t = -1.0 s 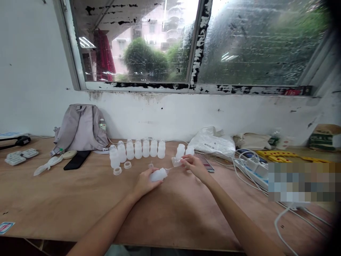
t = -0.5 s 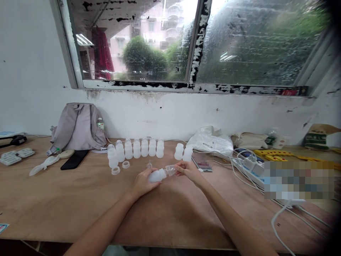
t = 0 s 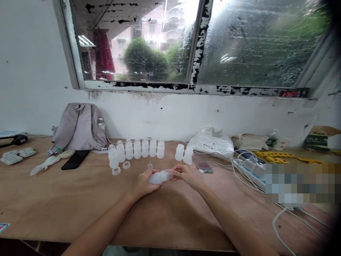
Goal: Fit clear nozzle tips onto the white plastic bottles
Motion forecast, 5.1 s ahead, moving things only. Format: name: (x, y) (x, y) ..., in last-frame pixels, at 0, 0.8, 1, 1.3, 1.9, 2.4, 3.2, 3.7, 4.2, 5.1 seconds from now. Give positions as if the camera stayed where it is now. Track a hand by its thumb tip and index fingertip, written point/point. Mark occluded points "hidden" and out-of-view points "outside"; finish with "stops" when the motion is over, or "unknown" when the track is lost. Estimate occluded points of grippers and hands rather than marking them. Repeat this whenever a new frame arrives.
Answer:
white plastic bottle: (157, 178) (162, 171) (158, 172) (162, 167) (169, 150) stops
clear plastic bottle cap: (166, 175) (165, 162) (159, 162) (163, 157) (170, 143) stops
white plastic collar ring: (126, 165) (126, 165) (126, 165) (126, 165) (126, 165) (133, 166) (144, 169) (144, 169) (143, 170) (151, 170)
left hand: (160, 185)/(159, 173) (162, 182)/(161, 167) (163, 185)/(160, 170) (159, 183)/(156, 168) (147, 170)/(144, 165) (135, 168)/(131, 162) (146, 170)/(147, 167) (146, 170)/(146, 167) (145, 172)/(146, 169) (154, 175)/(151, 166)
right hand: (170, 170)/(171, 173) (166, 160)/(165, 156) (160, 171)/(160, 161) (161, 172)/(163, 168) (169, 158)/(169, 156) (154, 168)/(154, 165) (158, 170)/(156, 166) unknown

